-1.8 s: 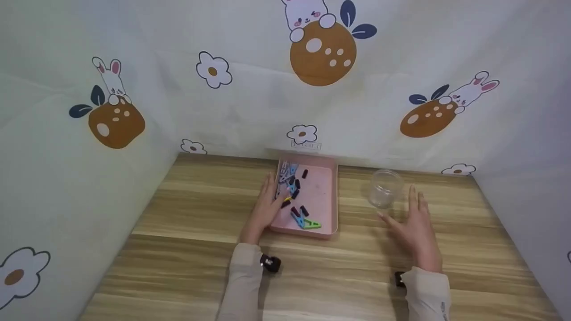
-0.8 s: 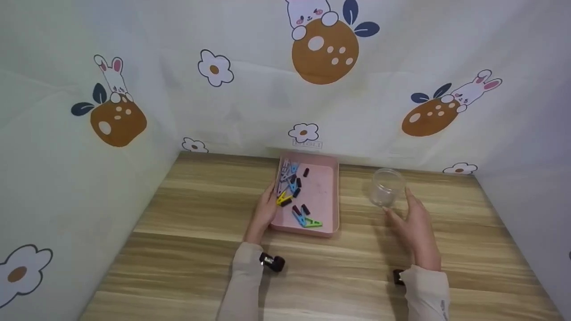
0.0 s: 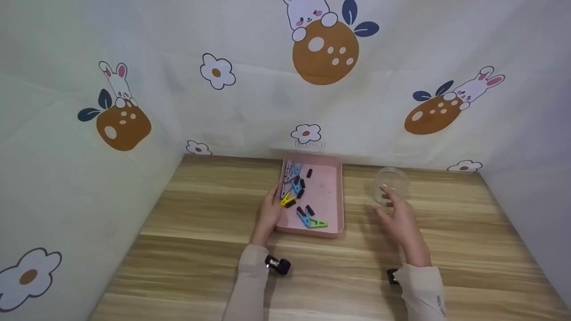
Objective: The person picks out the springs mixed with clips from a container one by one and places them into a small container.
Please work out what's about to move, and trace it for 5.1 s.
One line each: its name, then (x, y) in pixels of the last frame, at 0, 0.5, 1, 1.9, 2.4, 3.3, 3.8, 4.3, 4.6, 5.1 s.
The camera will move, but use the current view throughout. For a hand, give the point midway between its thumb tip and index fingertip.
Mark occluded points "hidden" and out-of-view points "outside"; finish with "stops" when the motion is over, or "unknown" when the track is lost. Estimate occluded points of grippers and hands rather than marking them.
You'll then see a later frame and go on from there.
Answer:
black spring: (310, 210) (310, 210) (310, 210) (310, 210) (310, 210) (310, 210) (309, 210) (309, 209) (312, 206) (318, 202)
right hand: (375, 199) (354, 198) (339, 198) (320, 204) (314, 209) (309, 212) (306, 213) (306, 212) (308, 211) (315, 205)

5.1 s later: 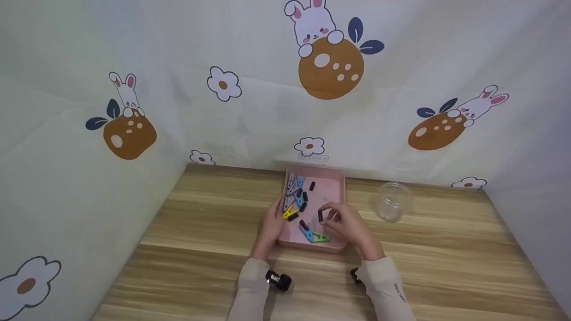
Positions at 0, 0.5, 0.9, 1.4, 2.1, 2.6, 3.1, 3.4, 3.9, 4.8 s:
black spring: (320, 216) (333, 206) (342, 202) (352, 198) (367, 192) (376, 191) (386, 191) (388, 191) (396, 193) (400, 195)
right hand: (318, 219) (330, 210) (339, 205) (349, 200) (365, 196) (372, 195) (382, 194) (385, 195) (392, 195) (398, 197)

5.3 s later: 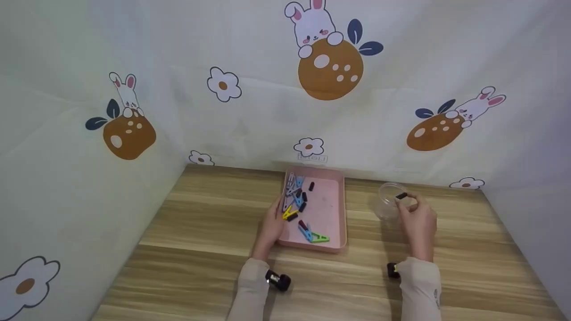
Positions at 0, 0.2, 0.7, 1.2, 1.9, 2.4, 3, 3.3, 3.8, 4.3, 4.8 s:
black spring: (401, 196) (402, 196) (403, 198) (389, 201) stops
right hand: (400, 199) (400, 199) (400, 200) (400, 199) (395, 193) (386, 192) (380, 192) (379, 193) (373, 192) (360, 193) (347, 197)

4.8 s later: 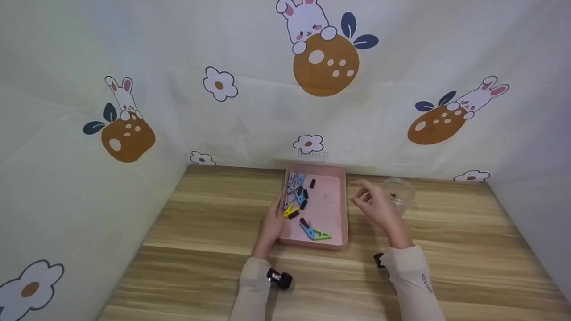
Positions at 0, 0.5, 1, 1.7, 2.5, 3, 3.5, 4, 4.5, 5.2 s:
right hand: (347, 193) (327, 201) (318, 207) (308, 216) (304, 220) stops

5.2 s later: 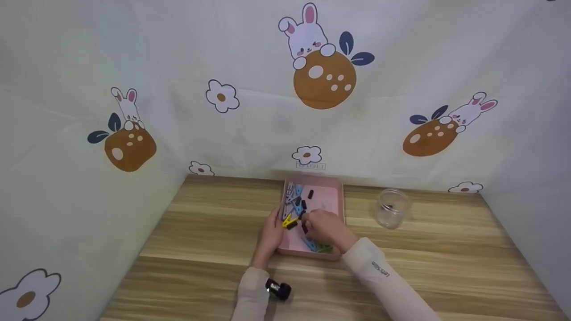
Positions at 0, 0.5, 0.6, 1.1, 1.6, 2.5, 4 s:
dark red spring: (304, 228) (306, 226) (308, 226) (312, 225) (317, 223) (324, 215) (346, 201)
right hand: (301, 231) (303, 230) (304, 230) (308, 232) (312, 229) (320, 219) (342, 206)

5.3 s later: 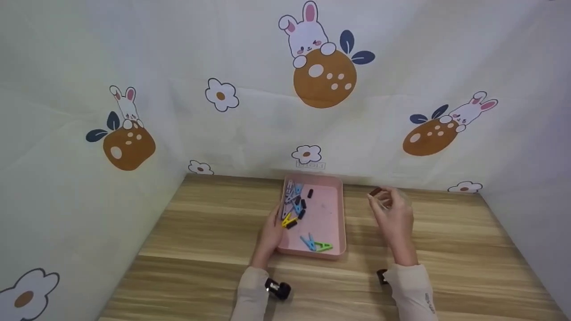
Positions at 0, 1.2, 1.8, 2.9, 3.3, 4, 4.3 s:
dark red spring: (375, 192) (389, 190) (398, 189) (404, 194) (405, 196) (404, 201) (404, 202)
right hand: (370, 197) (385, 193) (393, 192) (400, 196) (400, 200) (400, 204) (399, 205)

